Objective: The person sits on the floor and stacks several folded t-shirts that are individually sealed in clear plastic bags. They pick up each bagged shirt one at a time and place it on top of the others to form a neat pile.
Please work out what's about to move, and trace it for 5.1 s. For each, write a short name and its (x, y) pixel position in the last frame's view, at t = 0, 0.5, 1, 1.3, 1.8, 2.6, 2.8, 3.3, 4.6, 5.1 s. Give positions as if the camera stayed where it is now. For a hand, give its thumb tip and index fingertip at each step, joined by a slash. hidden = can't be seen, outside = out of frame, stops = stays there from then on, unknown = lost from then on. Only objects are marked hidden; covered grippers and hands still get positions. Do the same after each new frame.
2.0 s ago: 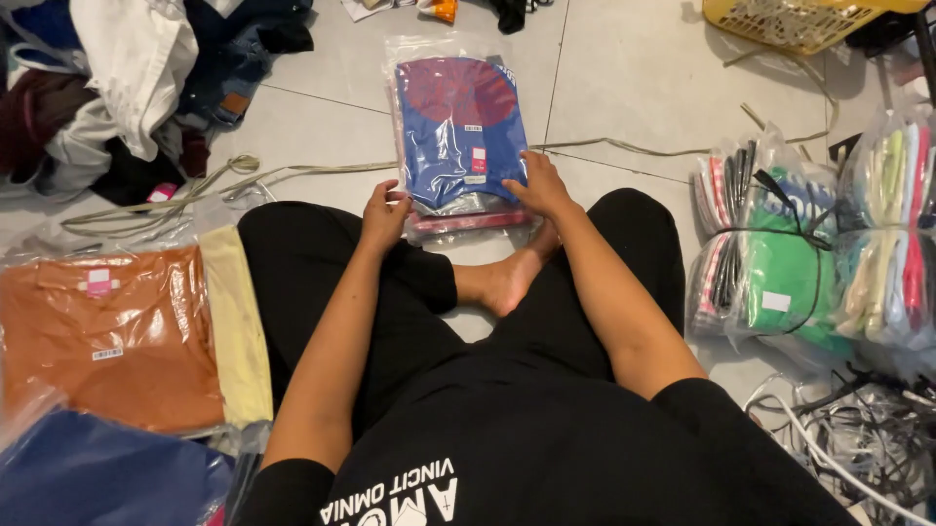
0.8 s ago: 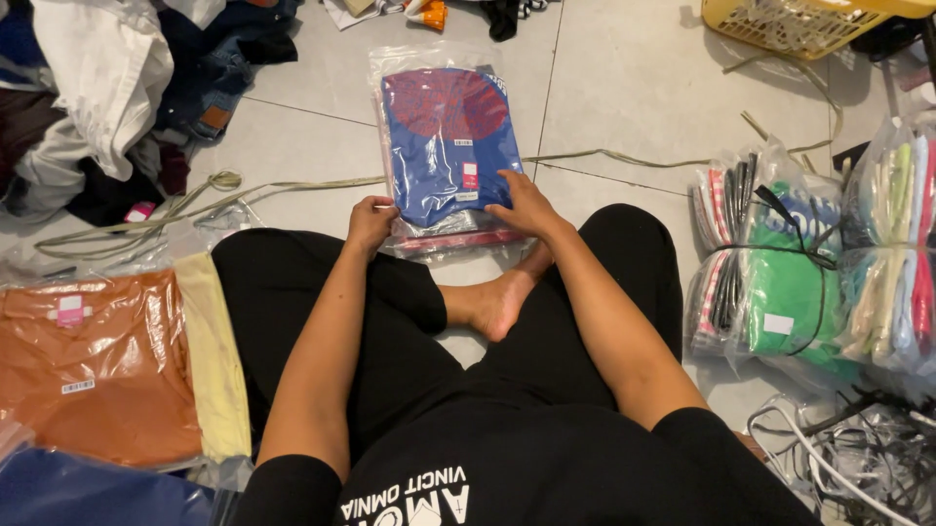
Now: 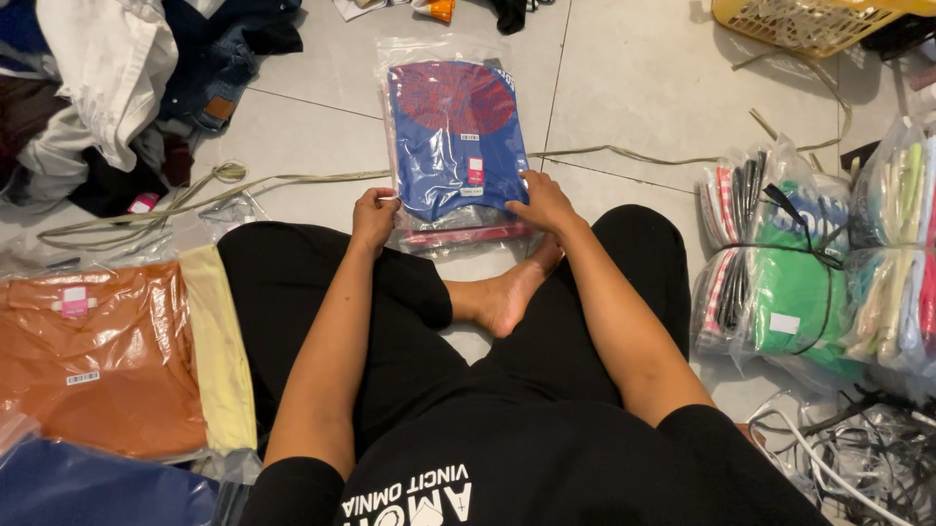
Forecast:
left hand: (398, 202)/(394, 194) (401, 203)/(398, 196) (404, 209)/(399, 202) (403, 201)/(403, 198) (403, 195)/(401, 191) (412, 218)/(391, 205) (414, 216)/(396, 214) (403, 211)/(401, 216) (418, 215)/(414, 209) (410, 216)/(415, 210)
right hand: (508, 206)/(521, 175) (504, 206)/(516, 176) (502, 206)/(512, 180) (449, 228)/(464, 178) (446, 206)/(435, 192) (454, 199)/(442, 190) (454, 197)/(441, 189) (468, 181)/(458, 179) (445, 251)/(436, 188) (447, 221)/(435, 189)

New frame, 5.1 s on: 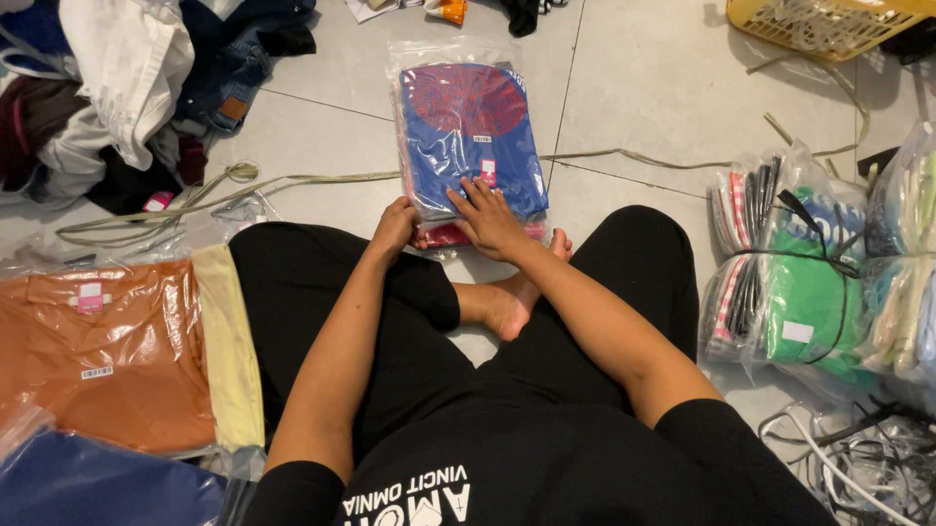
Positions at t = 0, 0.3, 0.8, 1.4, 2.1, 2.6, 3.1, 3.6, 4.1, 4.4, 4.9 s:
right hand: (458, 223)/(446, 192) (449, 238)/(445, 194) (466, 226)/(452, 188) (448, 237)/(450, 195) (472, 196)/(459, 187) (466, 208)/(453, 195) (458, 235)/(448, 199) stops

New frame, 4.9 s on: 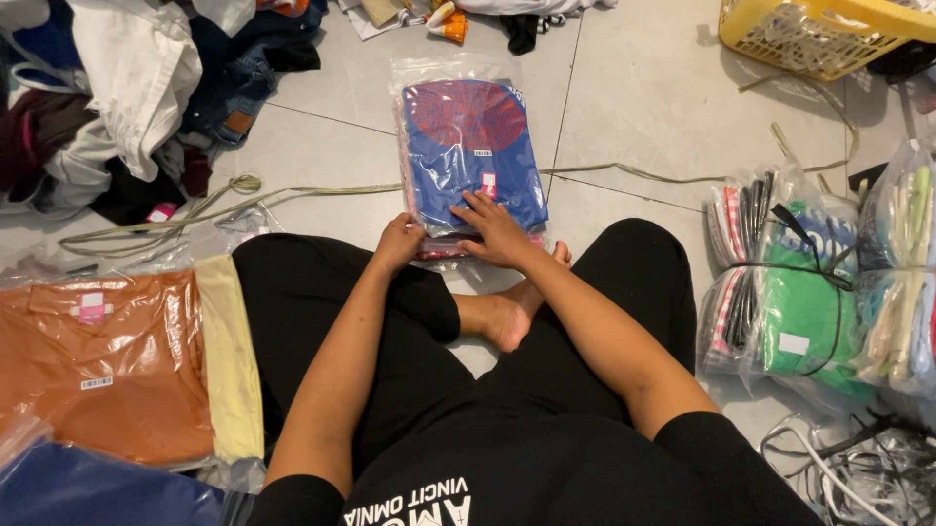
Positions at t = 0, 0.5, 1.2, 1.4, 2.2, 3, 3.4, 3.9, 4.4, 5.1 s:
left hand: (425, 228)/(424, 226) (426, 238)/(425, 246) (426, 236)/(427, 245) (423, 235)/(427, 243) (427, 233)/(428, 242) (429, 236)/(429, 245) (430, 234)/(430, 247) (425, 225)/(427, 240) (437, 229)/(422, 239) (434, 226)/(435, 245)
right hand: (460, 247)/(449, 210) (459, 246)/(449, 210) (461, 228)/(448, 213) (457, 238)/(448, 212) (458, 244)/(449, 210) (460, 245)/(449, 209) (460, 245)/(449, 210) (458, 239)/(450, 210) (489, 192)/(478, 187) (452, 262)/(449, 201)

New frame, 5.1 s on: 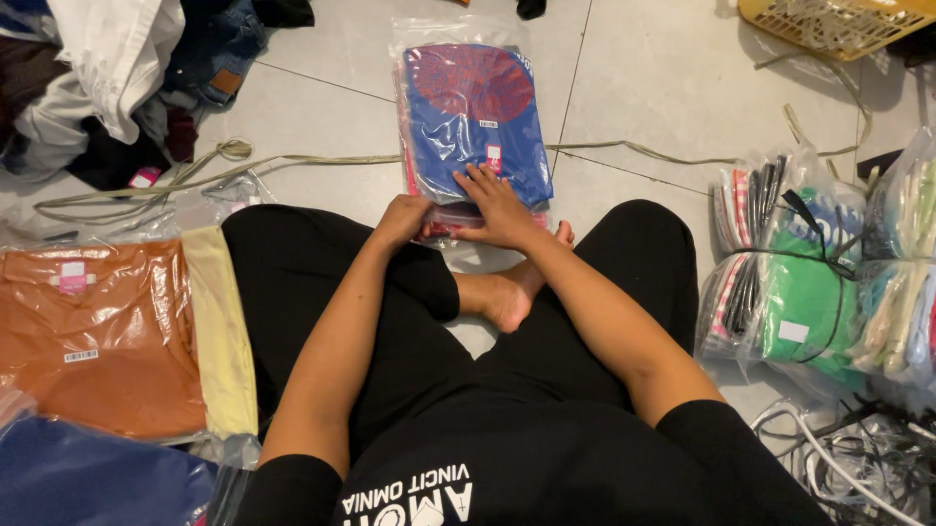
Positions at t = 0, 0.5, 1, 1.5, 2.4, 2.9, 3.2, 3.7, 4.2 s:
yellow t-shirt in clear bag: (218, 330) (218, 330) (218, 330) (218, 330) (218, 330) (218, 330) (218, 330) (218, 330) (221, 309)
left hand: (435, 201)/(435, 221) (409, 189)/(418, 191) (421, 199)/(413, 207) (426, 192)/(434, 198) (416, 176)/(419, 191) (450, 214)/(419, 175) (449, 231)/(429, 195) (352, 298)/(349, 283) (289, 347)/(244, 327)
right hand: (453, 239)/(452, 175) (471, 190)/(456, 172) (467, 190)/(454, 173) (463, 208)/(458, 156) (463, 220)/(451, 170) (464, 225)/(455, 173) (463, 226)/(455, 173) (394, 225)/(408, 169) (219, 398)/(188, 350)

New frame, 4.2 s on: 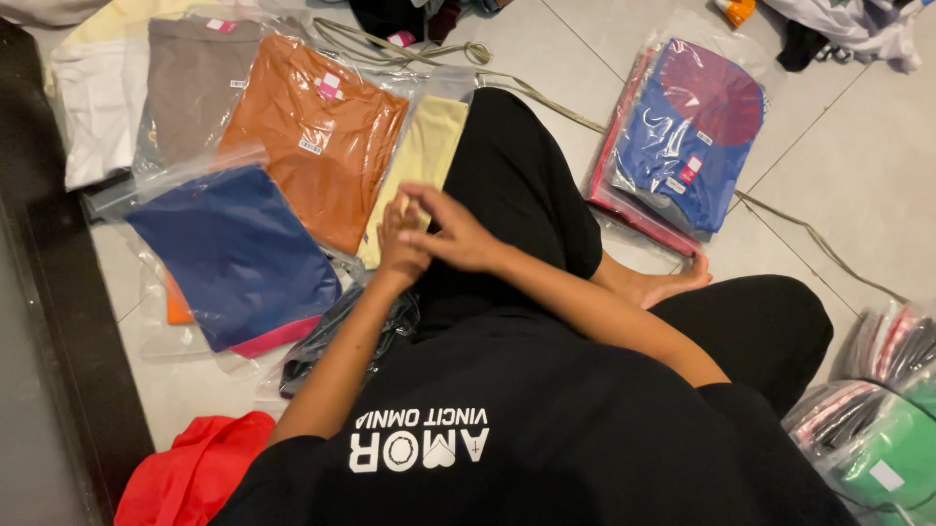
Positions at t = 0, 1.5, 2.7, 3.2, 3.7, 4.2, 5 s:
yellow t-shirt in clear bag: (415, 172) (470, 179) (609, 201) (651, 221) (708, 209) (664, 194) (662, 208)
left hand: (441, 236)/(415, 199) (502, 255)/(503, 228) (552, 202)/(540, 153) (577, 213)/(580, 165) (581, 207)/(572, 189) (590, 203)/(580, 192) (596, 223)/(589, 196)
right hand: (401, 240)/(398, 188) (481, 191)/(481, 185) (666, 207)/(677, 185) (713, 249)/(730, 235) (741, 260)/(751, 255) (586, 265)/(580, 253) (604, 282)/(631, 250)

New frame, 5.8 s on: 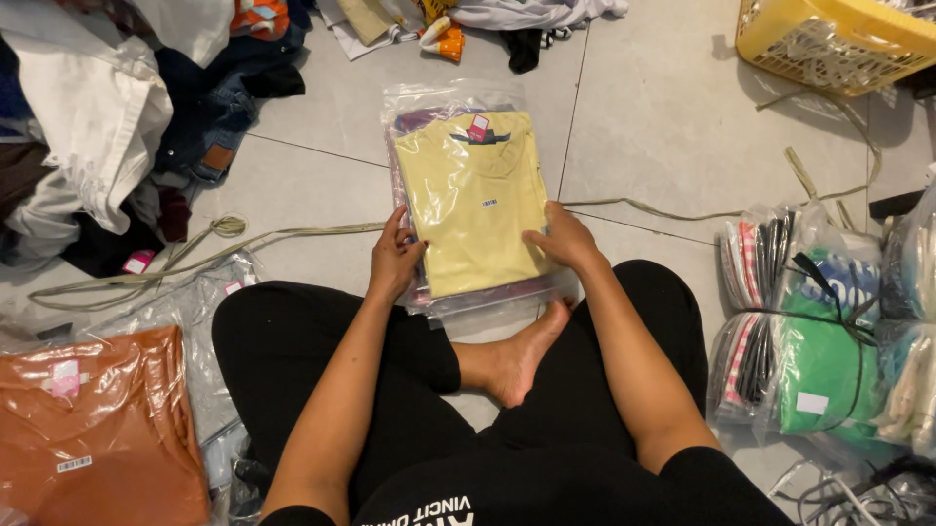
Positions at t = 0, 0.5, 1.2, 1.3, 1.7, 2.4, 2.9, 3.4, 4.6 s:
yellow t-shirt in clear bag: (472, 202) (475, 200) (470, 198) (469, 196) (468, 196) (467, 194) (464, 193) (455, 191) (468, 201)
left hand: (424, 246)/(403, 209) (417, 237)/(393, 211) (418, 240)/(398, 218) (418, 240)/(397, 219) (411, 240)/(389, 219) (430, 244)/(395, 227) stops
right hand: (522, 237)/(545, 211) (536, 225)/(548, 199) (520, 229)/(537, 199) (518, 227)/(535, 197) (516, 230)/(541, 194) (502, 223)/(536, 198) (513, 197)/(520, 198) (500, 207)/(512, 189) (509, 199)/(522, 221)

